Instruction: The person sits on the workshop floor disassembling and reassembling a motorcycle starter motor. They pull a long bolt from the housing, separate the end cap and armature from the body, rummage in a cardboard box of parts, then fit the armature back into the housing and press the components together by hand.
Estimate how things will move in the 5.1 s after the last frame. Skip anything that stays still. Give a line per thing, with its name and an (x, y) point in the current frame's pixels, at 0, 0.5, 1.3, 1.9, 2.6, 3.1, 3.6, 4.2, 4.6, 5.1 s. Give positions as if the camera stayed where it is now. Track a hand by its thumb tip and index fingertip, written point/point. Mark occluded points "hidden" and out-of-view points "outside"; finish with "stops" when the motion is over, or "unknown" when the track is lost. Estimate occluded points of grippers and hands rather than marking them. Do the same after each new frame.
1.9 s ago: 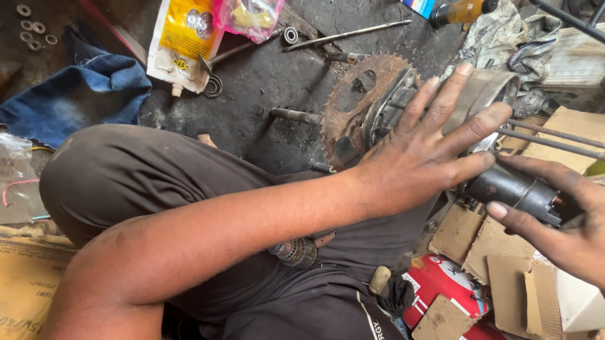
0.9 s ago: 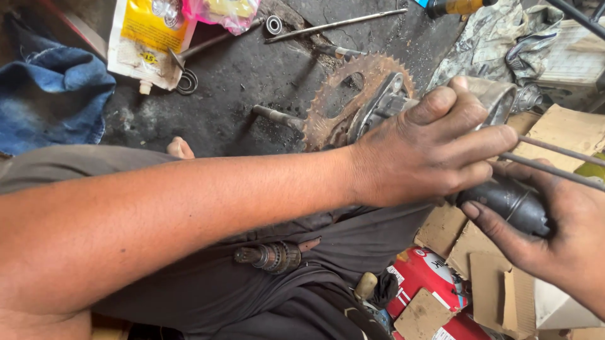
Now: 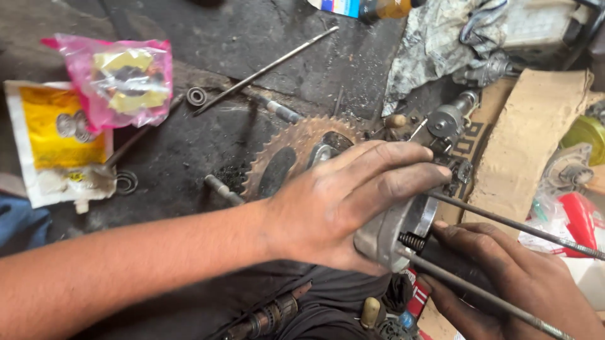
silver starter motor housing with long bolts: (392, 222) (397, 228) (391, 228) (388, 217) (390, 203) (388, 201) (390, 203) (405, 199) (399, 199) (391, 214)
black cylindrical solenoid: (458, 274) (459, 282) (453, 278) (435, 277) (433, 268) (431, 270) (429, 274) (431, 277) stops
small coil spring: (411, 241) (419, 252) (409, 246) (389, 246) (378, 230) (384, 237) (387, 242) (390, 245) (398, 247) (387, 243)
left hand: (402, 265)/(442, 161) (404, 280)/(438, 178) (394, 286)/(436, 181) (391, 279)/(420, 188) (391, 252)/(424, 252) (393, 253)/(422, 254) (402, 242)/(389, 251) (373, 271)/(385, 246) (371, 266)/(379, 241) (365, 272)/(396, 208)
right hand: (436, 287)/(450, 234) (440, 290)/(448, 234) (428, 286)/(444, 230) (413, 285)/(422, 233) (412, 288)/(424, 223) (412, 293)/(419, 227) (405, 288)/(416, 228) (401, 288)/(413, 228) (403, 283)/(420, 230) (407, 286)/(420, 225)

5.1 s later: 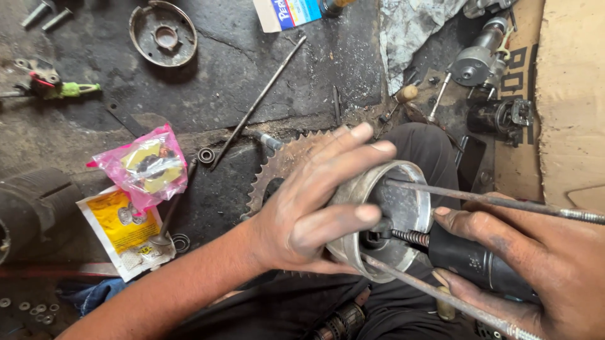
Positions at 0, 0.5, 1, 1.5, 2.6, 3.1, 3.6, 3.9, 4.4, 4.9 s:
silver starter motor housing with long bolts: (378, 217) (380, 215) (379, 216) (388, 217) (386, 218) (381, 213) (374, 221) (374, 197) (371, 195) (368, 194)
black cylindrical solenoid: (475, 263) (480, 260) (486, 258) (494, 266) (489, 266) (486, 251) (463, 227) (459, 219) (480, 244) (482, 239)
small coil spring: (412, 237) (415, 236) (422, 235) (434, 237) (431, 244) (421, 230) (404, 218) (405, 220) (406, 224) (411, 223)
left hand: (375, 281)/(370, 214) (388, 275)/(379, 213) (387, 281)/(388, 211) (380, 288)/(393, 214) (393, 285)/(389, 223) (392, 280)/(384, 204) (398, 257)/(398, 249) (407, 255)/(410, 222) (417, 255)/(390, 215) (424, 264)/(398, 221)
right hand: (450, 278)/(440, 209) (448, 275)/(444, 219) (455, 279)/(453, 215) (473, 290)/(461, 210) (464, 286)/(463, 224) (462, 274)/(460, 209) (440, 252)/(449, 186) (445, 240)/(472, 179) (456, 258)/(496, 216) (454, 253)/(507, 212)

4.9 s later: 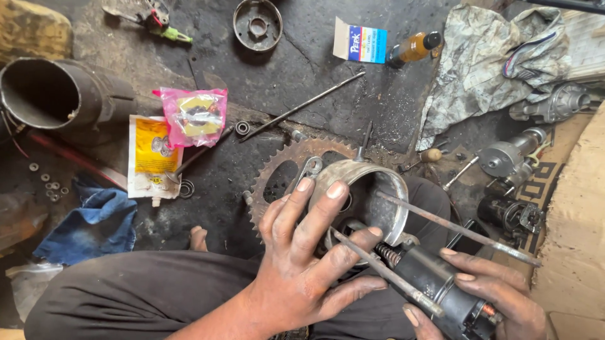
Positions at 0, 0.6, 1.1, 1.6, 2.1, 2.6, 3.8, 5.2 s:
silver starter motor housing with long bolts: (359, 203) (361, 205) (360, 200) (360, 194) (357, 195) (347, 180) (356, 178) (342, 195)
black cylindrical solenoid: (442, 293) (448, 290) (446, 288) (440, 268) (434, 260) (435, 244) (465, 233) (471, 251)
small coil spring: (387, 253) (376, 245) (393, 253) hidden hidden hidden hidden hidden
left hand: (381, 284)/(374, 233) (380, 288)/(383, 254) (383, 276)/(377, 242) (380, 266)/(388, 233) (361, 263)/(374, 232) (288, 216)/(297, 158) (340, 242)/(310, 159) (354, 240)/(302, 146)
right hand: (413, 297)/(473, 275) (420, 301)/(472, 264) (411, 289)/(468, 256) (399, 275)/(473, 247) (393, 265)/(463, 238) (388, 251)/(439, 212) (382, 224)/(427, 193) (430, 259)/(480, 220)

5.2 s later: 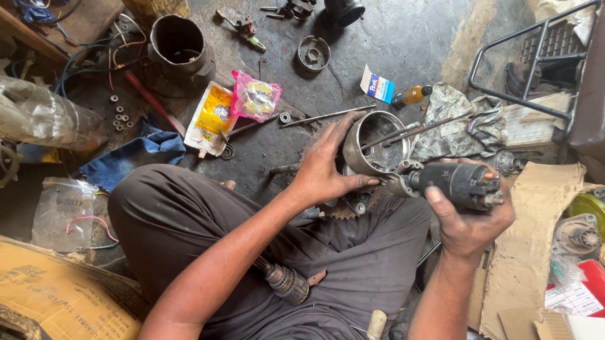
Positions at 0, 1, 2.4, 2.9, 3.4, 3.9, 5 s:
silver starter motor housing with long bolts: (374, 151) (367, 164) (404, 154) stops
black cylindrical solenoid: (458, 184) (466, 212) (417, 194) (410, 195) (412, 201) (415, 205) (465, 159)
small coil spring: hidden (366, 156) (366, 156) (378, 153) (393, 148) hidden hidden
left hand: (377, 186)/(358, 108) (361, 181)/(354, 118) (396, 182)/(409, 149) (364, 144)/(363, 139) (397, 163)/(393, 141) (388, 182)/(391, 169) (401, 144)/(384, 137)
right hand: (433, 188)/(464, 167) (485, 215)/(456, 203) (432, 192)/(397, 178) (424, 194)/(391, 179) (426, 202)/(392, 187) (433, 210)/(398, 195) (488, 142)/(458, 145)

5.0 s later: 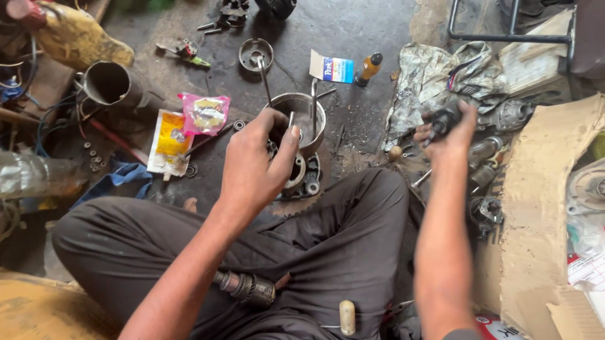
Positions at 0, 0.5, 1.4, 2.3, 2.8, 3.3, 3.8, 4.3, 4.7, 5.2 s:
silver starter motor housing with long bolts: (301, 134) (301, 134) (301, 134) (301, 134) (322, 154) (281, 149) (184, 138) (215, 147) (179, 131) (169, 155)
black cylindrical solenoid: (442, 123) (412, 101) (422, 107) stops
left hand: (296, 129)/(285, 126) (293, 136)/(281, 132) (336, 207)/(331, 193) (245, 166)/(246, 105) (298, 199)/(300, 118) (282, 188)/(262, 121) (170, 147)/(222, 124) (198, 161)/(236, 134) (167, 141)/(200, 121) (146, 148)/(178, 128)
right hand: (465, 97)/(434, 108) (394, 103)/(415, 104) (386, 204)/(360, 201) (432, 126)/(436, 119) (391, 203)/(395, 194) (329, 222)/(349, 189) (229, 217)/(251, 177) (250, 203)/(272, 188) (311, 209)/(327, 188) outside/(413, 331)

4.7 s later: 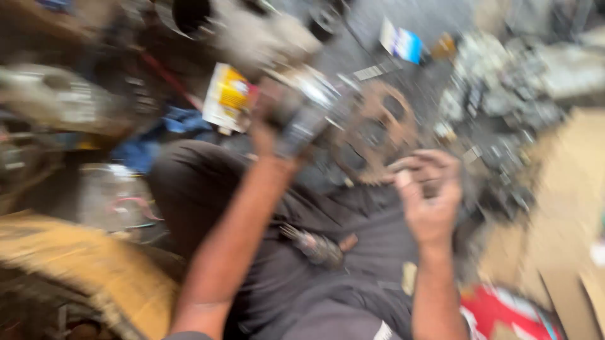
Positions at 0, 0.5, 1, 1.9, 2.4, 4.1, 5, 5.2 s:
silver starter motor housing with long bolts: (288, 80) (266, 106) (277, 81) (336, 112) (393, 149) hidden hidden hidden
left hand: (265, 90)/(296, 73) (226, 95)/(262, 78) (246, 86)/(281, 67) (333, 126)/(338, 94) (393, 181)/(360, 103) (242, 57)/(237, 52) (115, 71)/(126, 69) (156, 62)/(158, 65)
right hand: (402, 180)/(422, 161) (415, 312)/(425, 298) (421, 298)/(431, 291) (448, 252)/(472, 228) (387, 191)/(425, 152) (404, 103)/(407, 104) (346, 228)/(344, 208) (310, 264)/(318, 225)

